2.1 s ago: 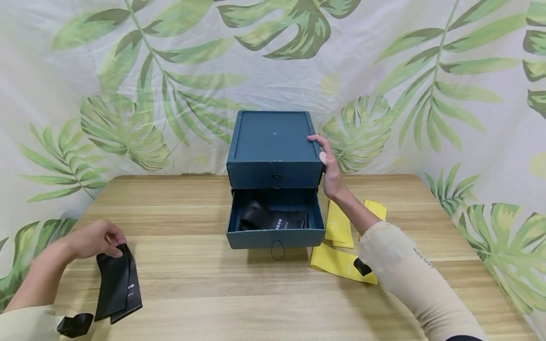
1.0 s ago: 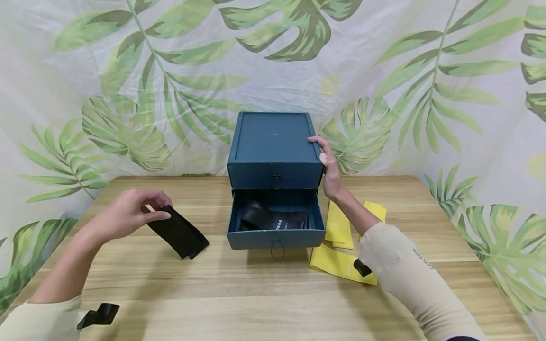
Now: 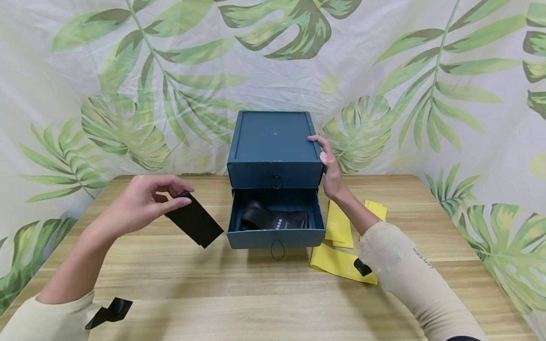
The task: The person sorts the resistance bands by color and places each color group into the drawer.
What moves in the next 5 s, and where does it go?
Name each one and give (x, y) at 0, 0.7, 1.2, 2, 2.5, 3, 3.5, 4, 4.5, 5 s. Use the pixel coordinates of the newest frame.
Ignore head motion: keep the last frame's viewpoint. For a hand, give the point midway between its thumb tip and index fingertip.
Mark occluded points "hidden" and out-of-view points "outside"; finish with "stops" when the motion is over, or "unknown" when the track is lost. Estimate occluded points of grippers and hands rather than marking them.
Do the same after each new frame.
black resistance band: (195, 220) (210, 193) (253, 189) (299, 199) (293, 207) (280, 213) (280, 218) (278, 217) (278, 217) hidden
dark blue drawer: (276, 225) (276, 225) (276, 225) (276, 225) (276, 225) (276, 225) (276, 225) (276, 225) (276, 223) (275, 208)
left hand: (183, 199) (196, 169) (240, 164) (300, 176) (283, 186) (259, 199) (252, 204) (267, 257) (267, 257) (267, 230)

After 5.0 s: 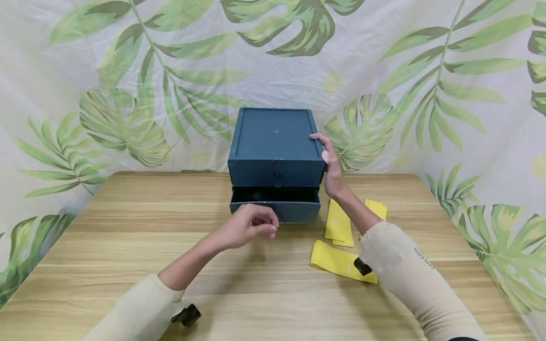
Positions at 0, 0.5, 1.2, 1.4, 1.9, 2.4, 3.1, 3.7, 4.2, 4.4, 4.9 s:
dark blue drawer: (276, 207) (278, 195) (272, 199) stops
yellow drawer: hidden (275, 215) (275, 215) (275, 215) (275, 215) (275, 215) (270, 218) (273, 235) stops
left hand: (268, 228) (263, 197) (233, 151) stops
right hand: (305, 144) (305, 145) (305, 145) (304, 145) (315, 154) (279, 222) (267, 230) (265, 267) (281, 261) (305, 233) (311, 250)

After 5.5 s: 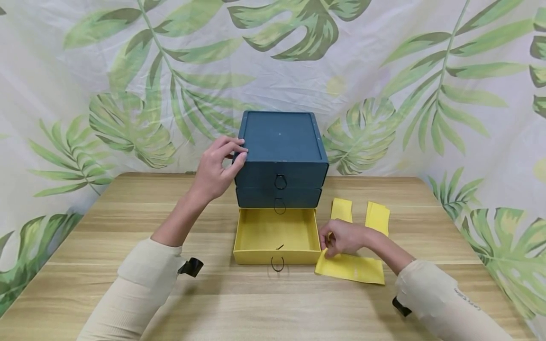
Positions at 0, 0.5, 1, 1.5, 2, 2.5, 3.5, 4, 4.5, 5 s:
yellow resistance band: (349, 267) (349, 258) (337, 229) (311, 217) (273, 218) (251, 224) (281, 234) (284, 233) stops
right hand: (316, 253) (324, 239) (331, 221) (302, 198) (263, 197) (244, 206) (287, 223) (290, 225) (309, 220) (336, 202)

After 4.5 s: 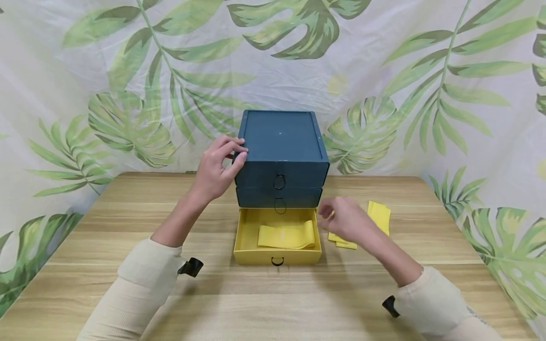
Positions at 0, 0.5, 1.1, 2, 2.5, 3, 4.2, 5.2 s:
yellow resistance band: (343, 241) (343, 241) (342, 224) (343, 223) (341, 223) (333, 216) (265, 214) (265, 230)
right hand: (309, 220) (337, 202) (330, 200) (331, 200) (332, 205) (325, 198) (260, 192) (257, 211)

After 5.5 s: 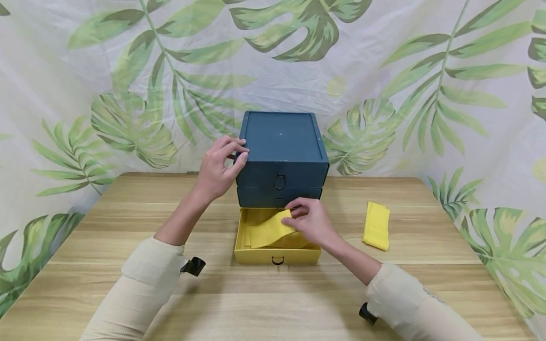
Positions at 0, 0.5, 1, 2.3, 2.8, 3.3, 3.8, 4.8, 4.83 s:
yellow resistance band: (376, 225) (376, 225) (376, 225) (376, 225) (375, 225) (373, 222) (364, 216) (326, 207) (322, 207)
right hand: (273, 217) (283, 218) (297, 213) (366, 206) (367, 207) (364, 203) (357, 195) (324, 193) (321, 193)

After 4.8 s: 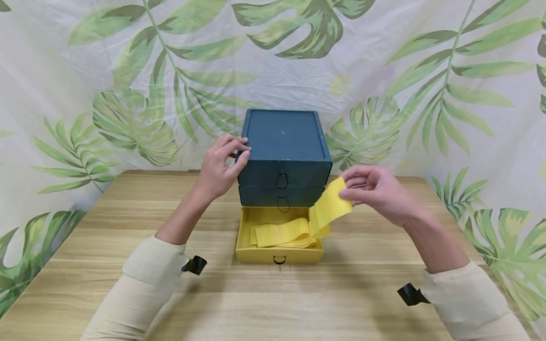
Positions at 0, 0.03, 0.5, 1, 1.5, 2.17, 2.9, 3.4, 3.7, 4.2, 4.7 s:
yellow drawer: (280, 237) (280, 237) (280, 237) (280, 237) (280, 237) (280, 237) (280, 237) (279, 237) (279, 237) (280, 232) (279, 220)
yellow resistance band: (329, 207) (325, 207) (286, 217) (258, 226) (269, 233) (279, 234) (280, 235) (280, 230) (280, 230) (280, 230) hidden
right hand: (327, 192) (323, 192) (281, 203) (251, 211) (273, 219) (288, 221) (289, 223) (269, 265) (267, 266) (267, 255) (267, 235)

